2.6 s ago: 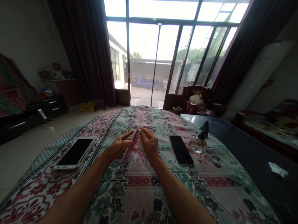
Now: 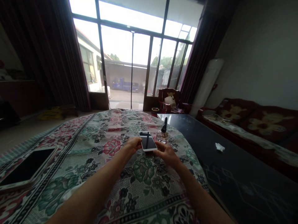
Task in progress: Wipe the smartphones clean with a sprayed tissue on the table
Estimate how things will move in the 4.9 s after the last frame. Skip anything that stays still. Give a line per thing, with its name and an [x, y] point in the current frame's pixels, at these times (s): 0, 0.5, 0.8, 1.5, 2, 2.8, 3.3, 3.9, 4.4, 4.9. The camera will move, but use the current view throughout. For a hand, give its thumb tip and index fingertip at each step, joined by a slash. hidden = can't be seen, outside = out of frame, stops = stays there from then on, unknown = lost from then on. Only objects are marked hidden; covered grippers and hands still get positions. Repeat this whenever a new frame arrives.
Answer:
white smartphone: [28, 167] [28, 167] [28, 167] [28, 167] [28, 167] [34, 163] [49, 154] [108, 148] stops
left hand: [145, 138]/[143, 136] [149, 138]/[149, 136] [149, 139]/[148, 138] [145, 138]/[143, 136] [79, 144]/[80, 138] [40, 171]/[22, 162] [46, 169]/[34, 153] [109, 157]/[104, 144] [115, 155]/[105, 143] [95, 148]/[98, 144]
right hand: [152, 151]/[150, 143] [155, 150]/[154, 143] [156, 150]/[154, 145] [155, 151]/[155, 147] [130, 153]/[123, 152] unknown

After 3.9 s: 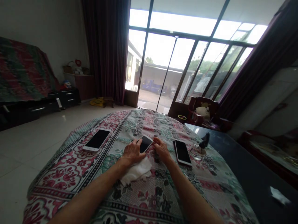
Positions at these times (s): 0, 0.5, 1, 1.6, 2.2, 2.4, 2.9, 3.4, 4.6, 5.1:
white tissue: [137, 171] [137, 171] [137, 171] [146, 142] [140, 145] [142, 139] [141, 135] [139, 149] [140, 150] [147, 136]
left hand: [145, 152]/[142, 139] [150, 153]/[142, 139] [135, 141]/[136, 138] [137, 146]/[137, 142] [135, 156]/[137, 144] [136, 155]/[137, 144] [137, 156]/[138, 145] [138, 156]/[138, 145] [140, 156]/[138, 145] [140, 155]/[139, 143]
right hand: [154, 144]/[151, 138] [152, 146]/[149, 137] [140, 158]/[135, 159] [149, 146]/[145, 144] [143, 147]/[139, 146] [144, 140]/[141, 140] [144, 137]/[141, 137] [143, 152]/[139, 154] [145, 154]/[140, 154] [148, 136]/[146, 138]

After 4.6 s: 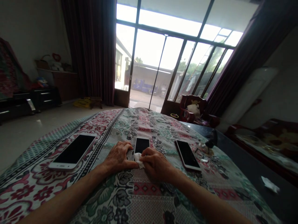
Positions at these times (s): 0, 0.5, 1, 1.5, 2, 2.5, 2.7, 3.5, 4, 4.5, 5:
white tissue: [138, 159] [145, 138] [139, 139] [138, 149] [138, 157] [141, 137] [137, 140] [137, 150] [140, 137] [135, 156] [139, 138]
left hand: [137, 166]/[133, 151] [137, 164]/[135, 149] [133, 163]/[137, 150] [133, 163]/[135, 148] [133, 164]/[137, 150] [132, 163]/[137, 149] [132, 163]/[135, 147] [130, 164]/[135, 148] [131, 163]/[137, 152] [129, 157]/[133, 156] [135, 162]/[135, 153]
right hand: [144, 163]/[138, 164] [146, 138]/[143, 140] [142, 141]/[139, 140] [143, 151]/[138, 153] [147, 156]/[138, 160] [145, 139]/[141, 139] [141, 143]/[136, 144] [143, 151]/[137, 154] [145, 141]/[141, 143] [144, 160]/[142, 164] [144, 141]/[139, 144]

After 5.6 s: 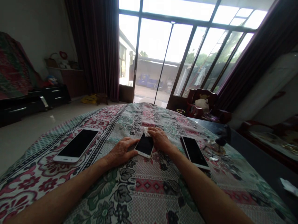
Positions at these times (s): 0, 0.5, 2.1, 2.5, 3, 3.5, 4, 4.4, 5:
white smartphone: [145, 145] [145, 143] [142, 145] [148, 138] [145, 145] [147, 140] [146, 141] [146, 145] [148, 145]
white tissue: [147, 131] [153, 137] [141, 140] [133, 151] [147, 136] [138, 148] [141, 155] [147, 139] [144, 131]
left hand: [138, 151]/[141, 141] [137, 150]/[141, 139] [127, 147]/[134, 131] [125, 144]/[131, 130] [130, 148]/[137, 134] [128, 147]/[134, 132] [136, 141]/[137, 133] [136, 143]/[140, 133] [139, 145]/[143, 142]
right hand: [151, 134]/[145, 133] [157, 141]/[154, 142] [145, 143]/[142, 148] [140, 151]/[135, 156] [150, 138]/[146, 141] [143, 153]/[136, 153] [149, 161]/[140, 160] [152, 142]/[146, 144] [149, 135]/[144, 137]

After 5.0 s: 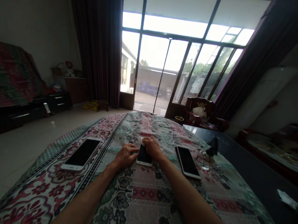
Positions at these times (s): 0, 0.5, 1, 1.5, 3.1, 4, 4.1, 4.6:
white tissue: [142, 141] [141, 146] [139, 146] [137, 161] [141, 145] [139, 144] [138, 144] [150, 141]
right hand: [146, 144]/[142, 146] [145, 149]/[140, 151] [143, 150]/[138, 151] [144, 167]/[137, 169] [144, 147]/[140, 149] [143, 148]/[139, 149] [142, 148]/[138, 150] [152, 144]/[147, 144]

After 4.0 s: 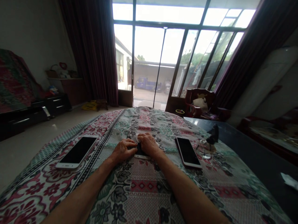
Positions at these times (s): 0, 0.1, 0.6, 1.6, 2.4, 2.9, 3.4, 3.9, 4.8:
white tissue: [137, 138] [136, 138] [148, 135] [143, 135] [143, 151] [143, 154] [145, 139] [143, 136] [137, 143]
left hand: [136, 149]/[138, 146] [136, 149]/[138, 147] [136, 150]/[138, 146] [136, 149]/[138, 146] [137, 149]/[139, 146] [137, 148]/[139, 147] [137, 148]/[139, 146] [137, 148]/[139, 146] [136, 157]/[138, 146]
right hand: [141, 142]/[137, 143] [140, 142]/[136, 144] [150, 137]/[146, 138] [147, 139]/[142, 140] [148, 156]/[140, 155] [148, 159]/[140, 158] [149, 141]/[142, 140] [146, 137]/[141, 137] [140, 144]/[135, 144]

